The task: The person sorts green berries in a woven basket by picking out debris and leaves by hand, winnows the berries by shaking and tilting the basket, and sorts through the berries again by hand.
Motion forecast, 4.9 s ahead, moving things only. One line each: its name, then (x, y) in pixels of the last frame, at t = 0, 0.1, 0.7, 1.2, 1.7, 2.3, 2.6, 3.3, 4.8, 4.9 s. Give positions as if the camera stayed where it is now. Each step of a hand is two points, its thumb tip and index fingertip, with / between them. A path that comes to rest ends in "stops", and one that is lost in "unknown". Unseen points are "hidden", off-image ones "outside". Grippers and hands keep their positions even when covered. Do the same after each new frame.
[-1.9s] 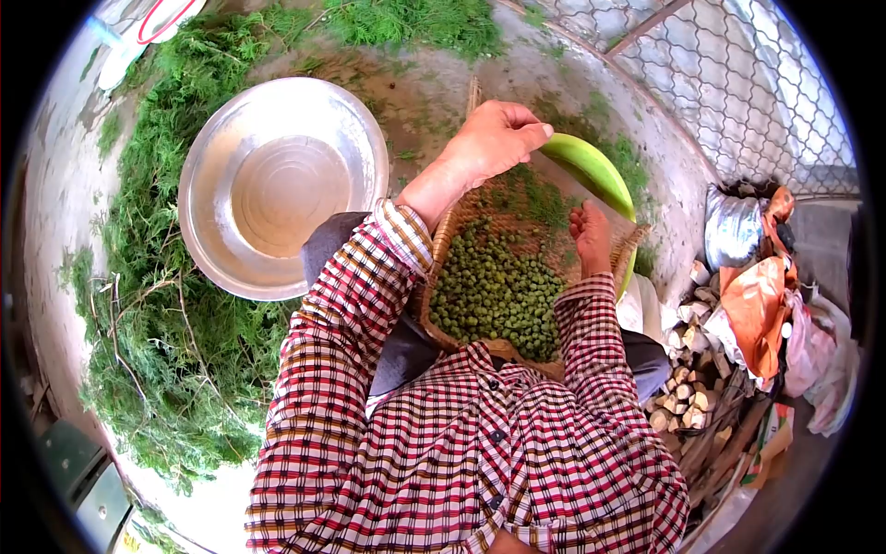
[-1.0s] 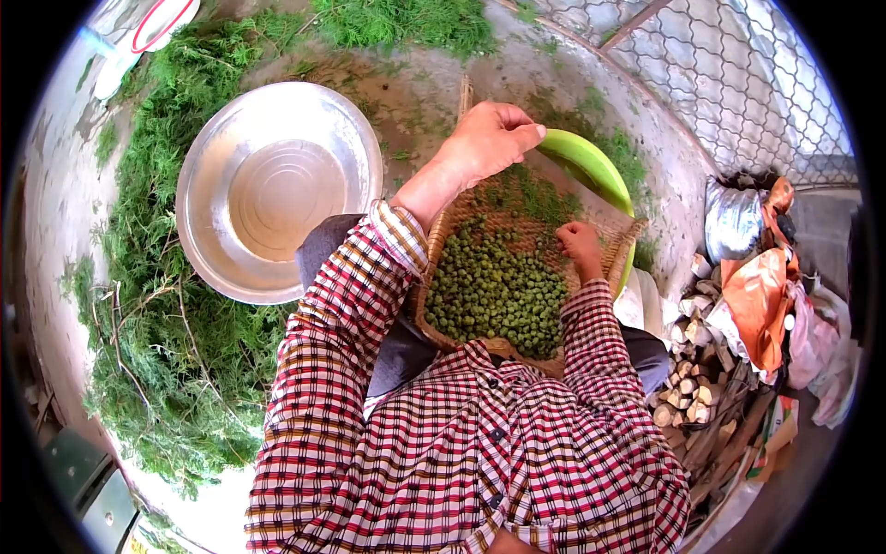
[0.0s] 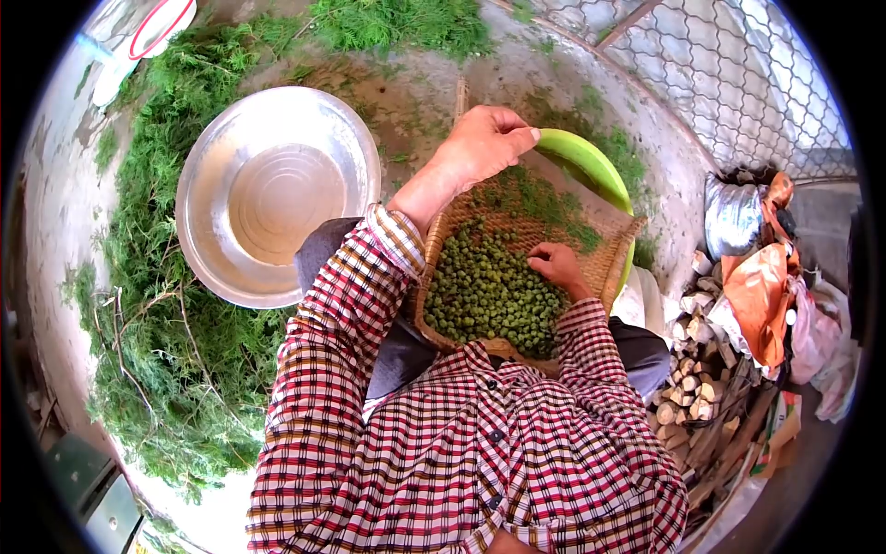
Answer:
left hand: (536, 135)/(528, 142) (536, 135)/(529, 142) (538, 135)/(529, 140) (534, 134)/(528, 137) (536, 138)/(528, 143) (535, 136)/(529, 140) (535, 135)/(527, 139) (535, 138)/(527, 139) (478, 162)/(461, 143) (470, 189)/(452, 157)
right hand: (535, 255)/(537, 253) (540, 249)/(539, 245) (539, 222)/(546, 223) (509, 227)/(511, 226) (488, 236)/(497, 230) (495, 199)/(502, 193) (485, 212)/(488, 208) (472, 205)/(485, 193) (603, 295)/(629, 281) (596, 297)/(624, 283)

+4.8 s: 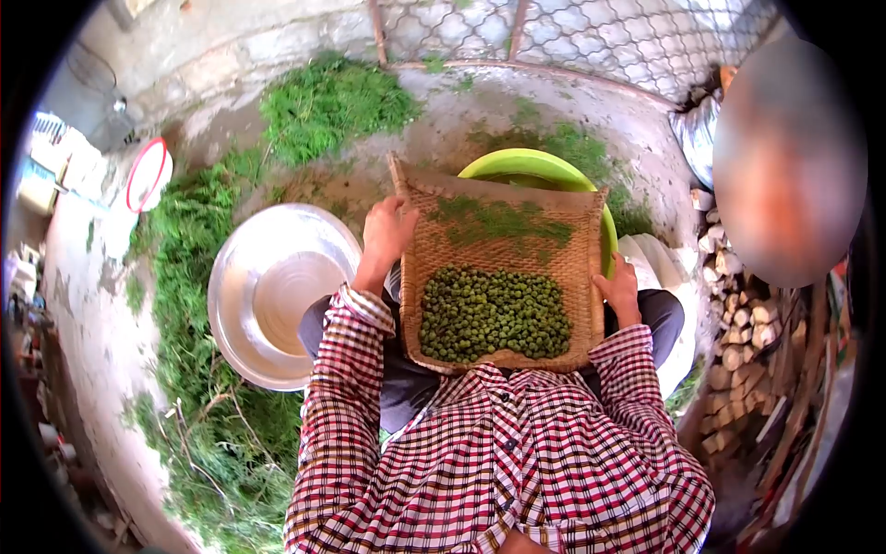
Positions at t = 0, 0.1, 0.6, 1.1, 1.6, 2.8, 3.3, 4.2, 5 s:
woven winnowing basket: (501, 271) (501, 272) (508, 261) (528, 267) (526, 271) (527, 286) (533, 276) (549, 242) (530, 274)
left hand: (417, 214)/(401, 204) (421, 238)/(400, 219) (413, 280)/(401, 262) (432, 275)/(421, 256) (429, 276)/(418, 257) (431, 279)/(423, 263) (436, 281)/(427, 257) (442, 263)/(428, 236) (437, 279)/(429, 256)
right hand: (593, 276)/(614, 251) (589, 281)/(612, 256) (594, 284)/(619, 254) (611, 302)/(633, 279) (610, 302)/(633, 279) (606, 309)/(629, 286) (607, 306)/(633, 282) (625, 293)/(650, 274) (606, 305)/(632, 281)

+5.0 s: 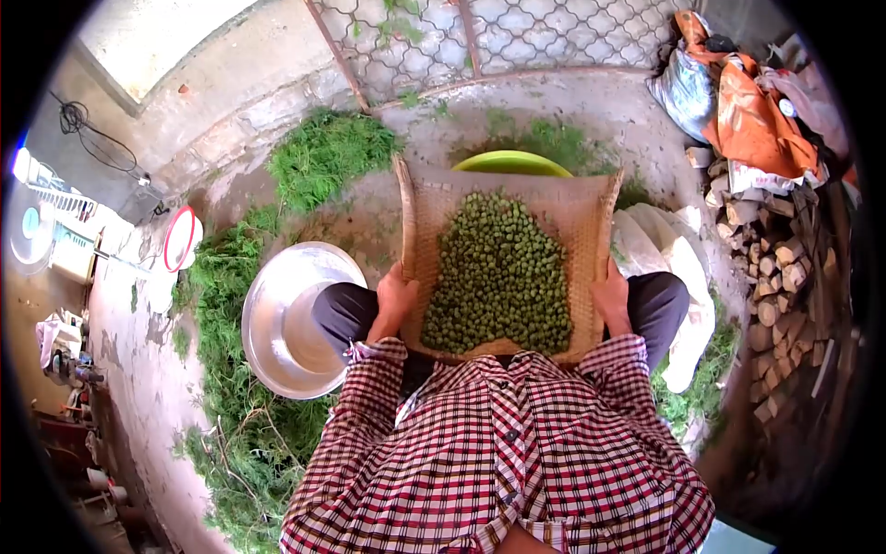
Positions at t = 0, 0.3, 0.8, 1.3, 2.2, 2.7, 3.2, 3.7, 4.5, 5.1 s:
woven winnowing basket: (505, 263) (501, 242) (500, 233) (487, 259) (482, 269) (467, 264) (468, 264) (471, 266) (463, 257) (463, 258)
left hand: (414, 281)/(405, 262) (407, 267)/(397, 252) (406, 267)/(393, 245) (399, 284)/(389, 266) (402, 276)/(398, 257) (400, 269)/(399, 265) stops
right hand: (591, 278)/(614, 248) (591, 262)/(613, 234) (590, 259)/(613, 232) (578, 270)/(597, 242) (566, 267)/(588, 237) (487, 259)/(499, 232) (466, 315)/(458, 293) (484, 260)/(485, 234) (428, 283)/(433, 268) (491, 255)/(494, 242)

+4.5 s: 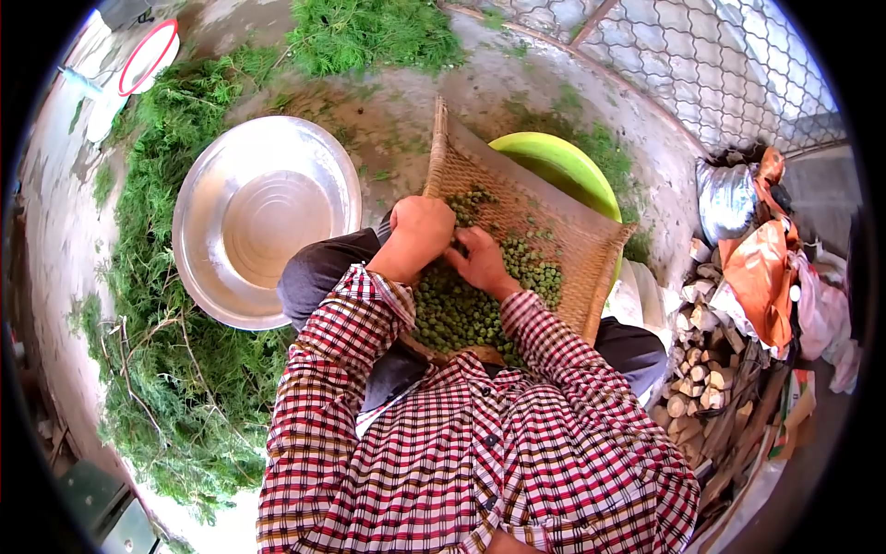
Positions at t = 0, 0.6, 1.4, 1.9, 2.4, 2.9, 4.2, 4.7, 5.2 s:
woven winnowing basket: (512, 255) (512, 256) (510, 256) (508, 255) (509, 256) (506, 254) (483, 263) (474, 264) (471, 259)
left hand: (434, 224)/(431, 224) (433, 225)/(430, 226) (432, 225)/(429, 225) (433, 225)/(430, 226) (432, 223)/(430, 225) (432, 225)/(430, 225) (425, 117)/(419, 103) (404, 92)/(412, 90) (414, 100)/(417, 98)
right hand: (449, 253)/(458, 236) (524, 255)/(529, 239) (481, 205)/(492, 184) (452, 260)/(458, 244) (495, 258)/(494, 244) (493, 234)/(492, 217) (511, 226)/(514, 226) (515, 191)/(517, 191) (490, 222)/(493, 219)

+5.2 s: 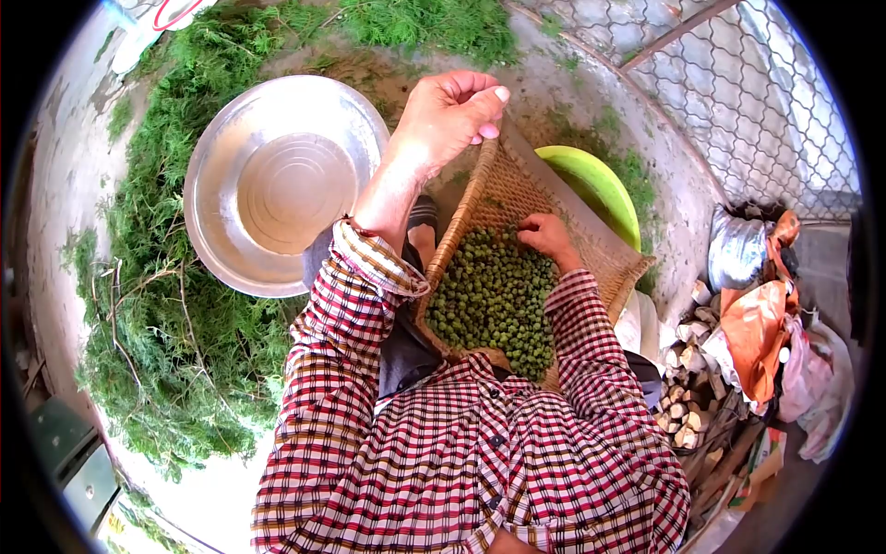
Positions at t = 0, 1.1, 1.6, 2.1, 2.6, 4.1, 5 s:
left hand: (504, 95)/(501, 93) (520, 113)/(509, 107) (521, 117)/(507, 109) (525, 119)/(510, 112) (531, 127)/(518, 119) (535, 138)/(520, 125) (542, 148)/(528, 138)
right hand: (522, 227)/(525, 225) (508, 199)/(512, 196) (497, 198)/(500, 197) (609, 196)/(613, 196) (504, 241)/(506, 237) (517, 231)/(518, 235) (550, 245)/(555, 235)

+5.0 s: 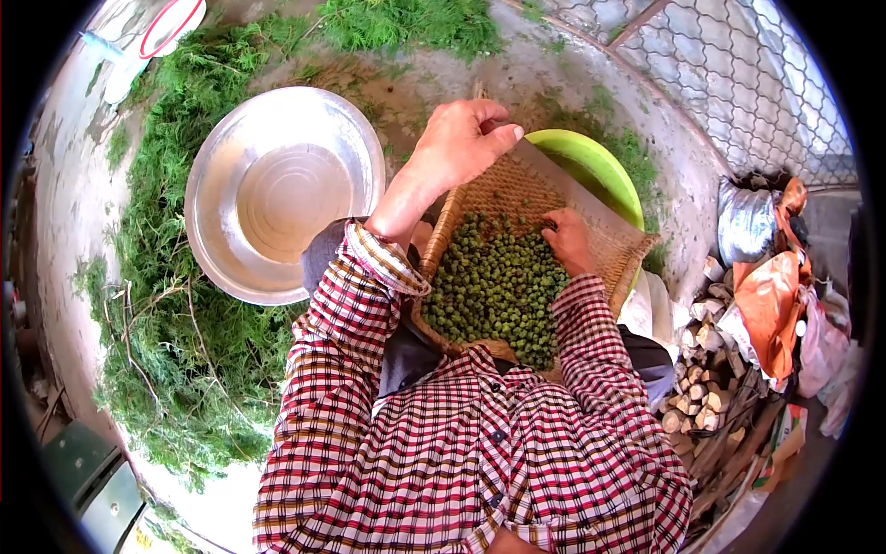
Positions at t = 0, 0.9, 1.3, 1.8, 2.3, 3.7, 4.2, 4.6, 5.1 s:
woven winnowing basket: (523, 252) (524, 252) (527, 251) (527, 249) (534, 253) (587, 256) (591, 271) (567, 276) (569, 277)
left hand: (512, 129)/(500, 122) (520, 137)/(502, 125) (521, 138)/(507, 126) (522, 140)/(508, 126) (517, 145)/(505, 130) (476, 212)/(472, 163) (481, 230)/(478, 186) (470, 242)/(467, 203) (468, 238)/(465, 203)
right hand: (546, 230)/(550, 219) (600, 205)/(600, 206) (554, 224)/(562, 221) (529, 203)/(533, 196) (524, 255)/(526, 245) (632, 317)/(669, 310) (634, 330)/(668, 327) (615, 326)/(647, 319) (617, 328)/(652, 320)

